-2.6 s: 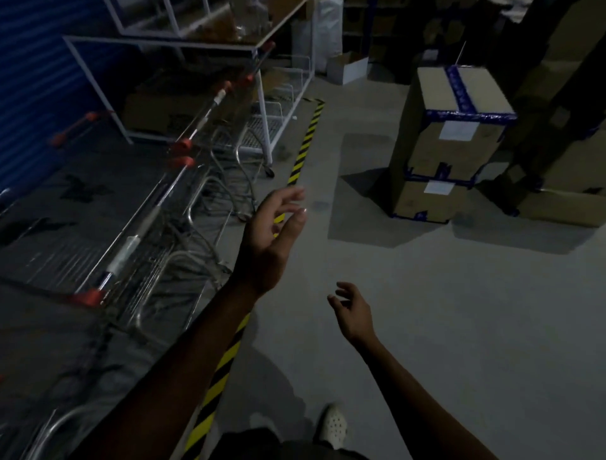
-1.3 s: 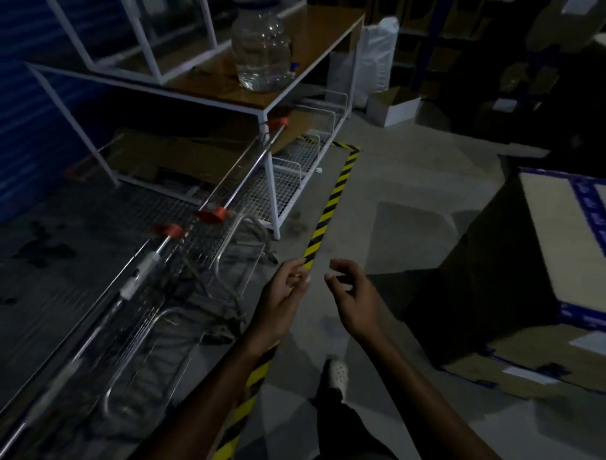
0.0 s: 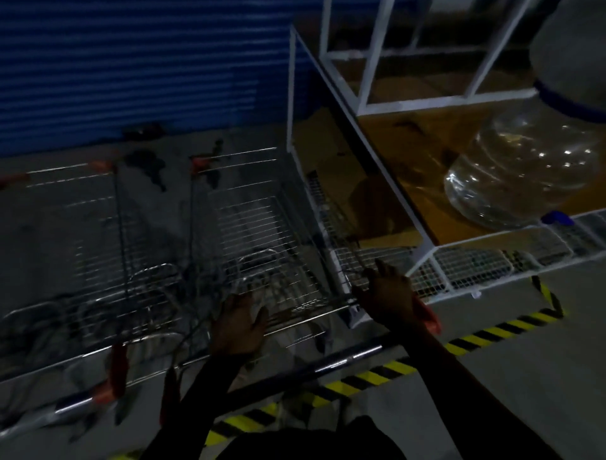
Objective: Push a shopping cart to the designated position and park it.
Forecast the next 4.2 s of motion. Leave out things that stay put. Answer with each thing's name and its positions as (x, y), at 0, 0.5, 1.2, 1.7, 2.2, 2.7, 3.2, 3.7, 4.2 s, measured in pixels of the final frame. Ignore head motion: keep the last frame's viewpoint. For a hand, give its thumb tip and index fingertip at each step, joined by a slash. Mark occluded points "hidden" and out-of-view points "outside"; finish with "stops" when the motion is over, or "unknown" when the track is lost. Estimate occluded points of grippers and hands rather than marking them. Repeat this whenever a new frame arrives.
wire shopping cart with plain handle: (270, 261) (283, 263) (301, 266) (300, 269) (315, 287) (323, 300) (330, 310) stops

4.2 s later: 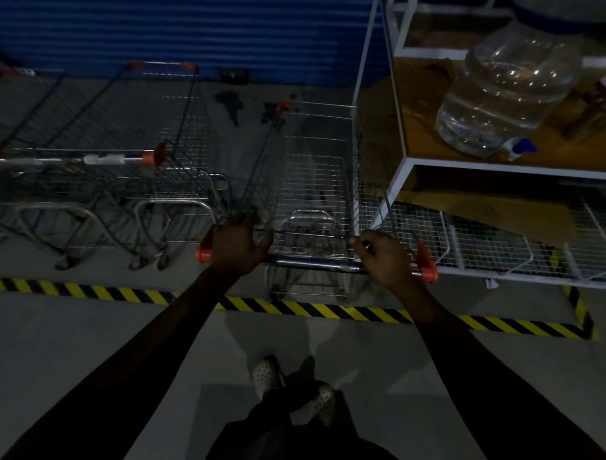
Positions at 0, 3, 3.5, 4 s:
wire shopping cart with plain handle: (312, 194) (349, 197) stops
wire shopping cart with small white handle sticker: (137, 142) (194, 109) (195, 124) (187, 147)
right hand: (352, 237)/(359, 252) (159, 121)/(198, 139) (159, 148)/(197, 163) (149, 185)/(189, 190)

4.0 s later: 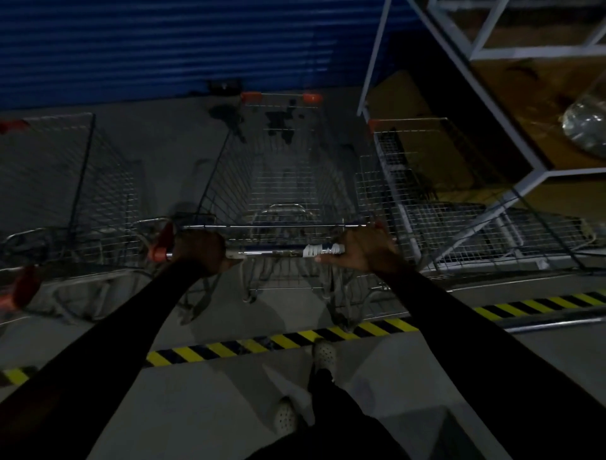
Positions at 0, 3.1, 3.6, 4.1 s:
wire shopping cart with small white handle sticker: (277, 188) (276, 236) (279, 234) (280, 232)
right hand: (318, 255)/(344, 248) (345, 360)/(377, 341) (348, 359)/(372, 338) (353, 351)/(377, 343)

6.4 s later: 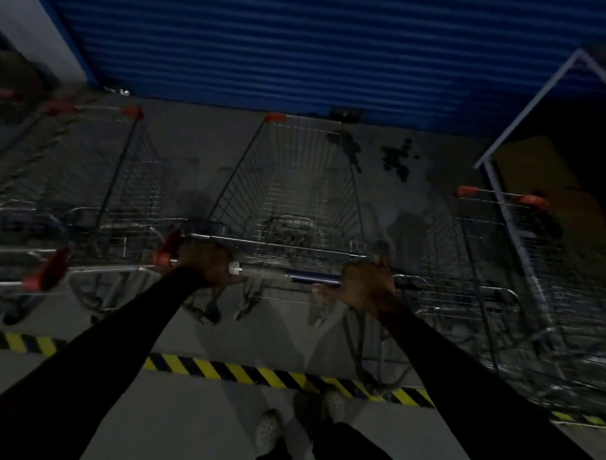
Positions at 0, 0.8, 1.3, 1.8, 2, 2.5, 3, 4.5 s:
wire shopping cart with taped handle: (289, 204) (395, 178) (391, 226) (389, 292) (395, 311) (424, 355) (433, 398) (446, 440)
left hand: (251, 276)/(231, 255) (334, 236)/(308, 222) (328, 276)/(311, 259) (328, 343)/(300, 316) (327, 354)/(295, 326) (316, 386)/(283, 359) (321, 420)/(280, 391) outside/(299, 405)
right hand: (314, 286)/(350, 290) (391, 247)/(415, 255) (395, 299)/(416, 300) (399, 366)/(431, 365) (403, 385)/(430, 378) (416, 436)/(445, 413) outside outside

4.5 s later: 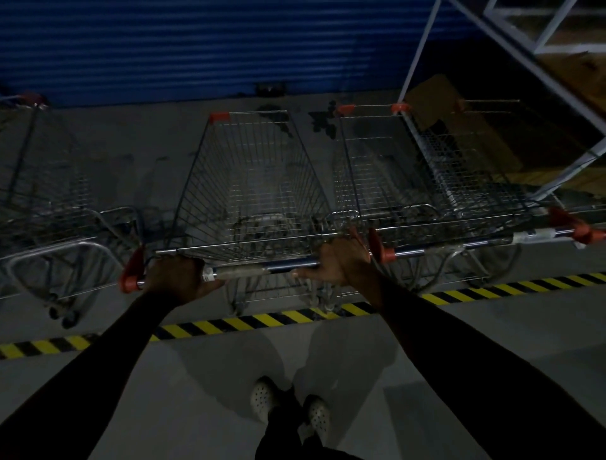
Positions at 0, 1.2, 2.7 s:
wire shopping cart with taped handle: (254, 199) (254, 196) (288, 197)
left hand: (228, 279)/(200, 258) (226, 282)/(201, 265) outside
right hand: (293, 272)/(325, 269) (294, 267)/(322, 265) outside

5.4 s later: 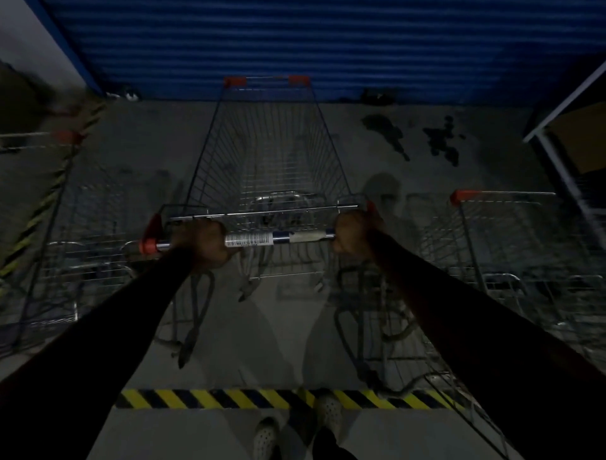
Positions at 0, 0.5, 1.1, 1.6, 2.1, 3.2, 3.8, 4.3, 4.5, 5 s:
wire shopping cart with barcode label: (270, 171) (327, 161) (341, 197) (325, 258) (329, 291) (352, 359) (359, 405) (360, 433) (355, 437) outside
right hand: (331, 249)/(343, 250) (374, 234)/(386, 230) (396, 277)/(400, 269) (393, 355)/(397, 333) (399, 386)/(402, 362) outside/(433, 428) outside outside outside outside

